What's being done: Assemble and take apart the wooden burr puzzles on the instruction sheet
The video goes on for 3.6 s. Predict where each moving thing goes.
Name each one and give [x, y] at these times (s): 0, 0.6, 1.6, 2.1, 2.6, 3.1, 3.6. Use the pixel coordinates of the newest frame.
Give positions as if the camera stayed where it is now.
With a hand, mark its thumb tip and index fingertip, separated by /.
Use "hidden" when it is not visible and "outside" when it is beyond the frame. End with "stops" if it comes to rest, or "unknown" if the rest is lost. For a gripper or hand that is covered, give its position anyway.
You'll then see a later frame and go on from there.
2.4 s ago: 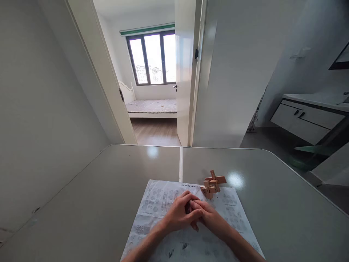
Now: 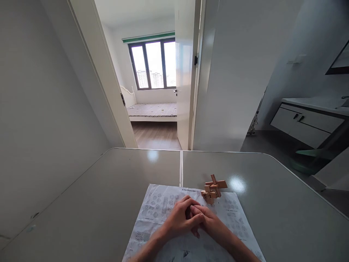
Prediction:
left hand: [189, 213]/[188, 207] [189, 212]/[188, 207] [188, 212]/[188, 206] [180, 197]/[185, 204] stops
right hand: [176, 202]/[176, 218] [177, 202]/[174, 217] [177, 202]/[175, 217] [183, 198]/[182, 215] [207, 184]/[202, 186] [205, 182]/[207, 175] [204, 180]/[207, 175]

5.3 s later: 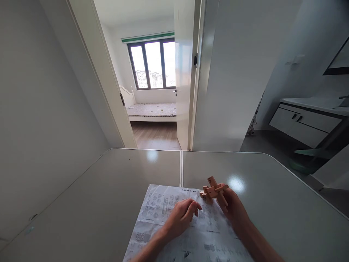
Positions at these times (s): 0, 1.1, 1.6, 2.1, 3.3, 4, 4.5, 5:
wooden cross burr puzzle (slotted main piece): [215, 191] [199, 206] [198, 203] [199, 201] [198, 204] stops
left hand: [181, 197]/[187, 209] [170, 191]/[187, 199] [180, 203]/[184, 192] [188, 217]/[184, 192] [183, 218]/[185, 195] [185, 222]/[182, 192] [184, 219]/[182, 193] [186, 221]/[178, 189]
right hand: [206, 182]/[201, 190] [189, 196]/[190, 201] [189, 196]/[191, 201] [193, 197]/[194, 201] [194, 210]/[186, 219] [189, 208]/[190, 219] [188, 208]/[189, 218] [187, 202]/[191, 214]

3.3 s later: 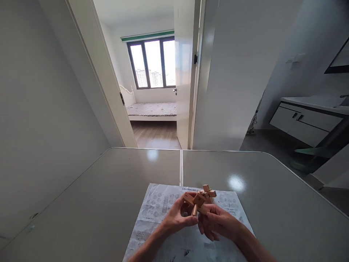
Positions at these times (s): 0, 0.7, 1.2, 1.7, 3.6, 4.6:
left hand: [183, 217]/[185, 193] [184, 221]/[182, 191] [183, 218]/[181, 191] [186, 219]/[178, 188] [186, 214]/[178, 188] [173, 196]/[183, 196]
right hand: [193, 209]/[185, 217] [188, 206]/[189, 218] [188, 206]/[188, 216] [186, 201]/[190, 212] [185, 196]/[179, 200] [184, 198]/[176, 208]

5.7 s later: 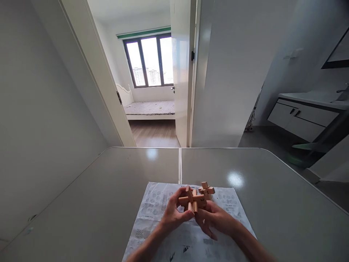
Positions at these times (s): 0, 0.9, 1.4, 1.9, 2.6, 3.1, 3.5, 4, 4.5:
left hand: [179, 211]/[178, 188] [184, 215]/[178, 187] [181, 215]/[179, 187] [182, 218]/[178, 189] [176, 198]/[177, 188] [177, 201]/[177, 190] [181, 215]/[179, 190] [182, 217]/[175, 181] [180, 215]/[175, 186]
right hand: [181, 205]/[177, 211] [186, 192]/[189, 201] [183, 193]/[186, 203] [183, 192]/[185, 198] [183, 191]/[184, 198] [183, 191]/[183, 197] [184, 190]/[180, 187] [181, 195]/[178, 197] [180, 194]/[180, 197]

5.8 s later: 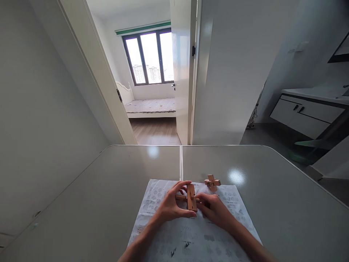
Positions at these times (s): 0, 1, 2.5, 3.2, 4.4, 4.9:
wooden cross burr puzzle (slotted main piece): [191, 199] [189, 202] [189, 201] [193, 196] [201, 199] [203, 197]
flat notched wooden piece: [191, 197] [175, 183] [174, 183] stops
flat notched wooden piece: [185, 198] [185, 202] [184, 201] [190, 196] [193, 197] [194, 196]
left hand: [182, 212]/[178, 181] [166, 185]/[157, 171] [164, 181]/[158, 171] [170, 185]/[170, 198] stops
right hand: [179, 199]/[180, 203] [177, 202]/[178, 205] [177, 202]/[178, 205] [181, 194]/[182, 202] [190, 194]/[180, 188] [190, 190]/[183, 187]

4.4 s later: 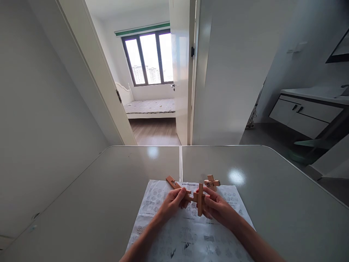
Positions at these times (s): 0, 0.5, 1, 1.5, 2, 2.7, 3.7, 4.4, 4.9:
wooden cross burr puzzle (slotted main piece): [200, 199] [202, 198] [201, 196] [201, 196] [204, 196] [205, 196] [209, 189] [203, 194] [203, 194]
flat notched wooden piece: [193, 198] [193, 196] [192, 194] [192, 194] [193, 194] [194, 195] [180, 190] [176, 191] [167, 191]
left hand: [172, 185]/[173, 200] [171, 184]/[172, 199] [169, 182]/[173, 195] [170, 183]/[172, 195] [172, 184]/[171, 198] [172, 184]/[171, 198] [159, 176]/[161, 190] [158, 175]/[159, 184] [151, 175]/[149, 181]
right hand: [189, 195]/[180, 189] [189, 191]/[182, 188] [187, 192]/[181, 188] [188, 191]/[182, 187] [191, 187]/[185, 184] [191, 187]/[185, 184] [195, 182]/[190, 181] [189, 187]/[185, 186] [189, 187]/[185, 186]

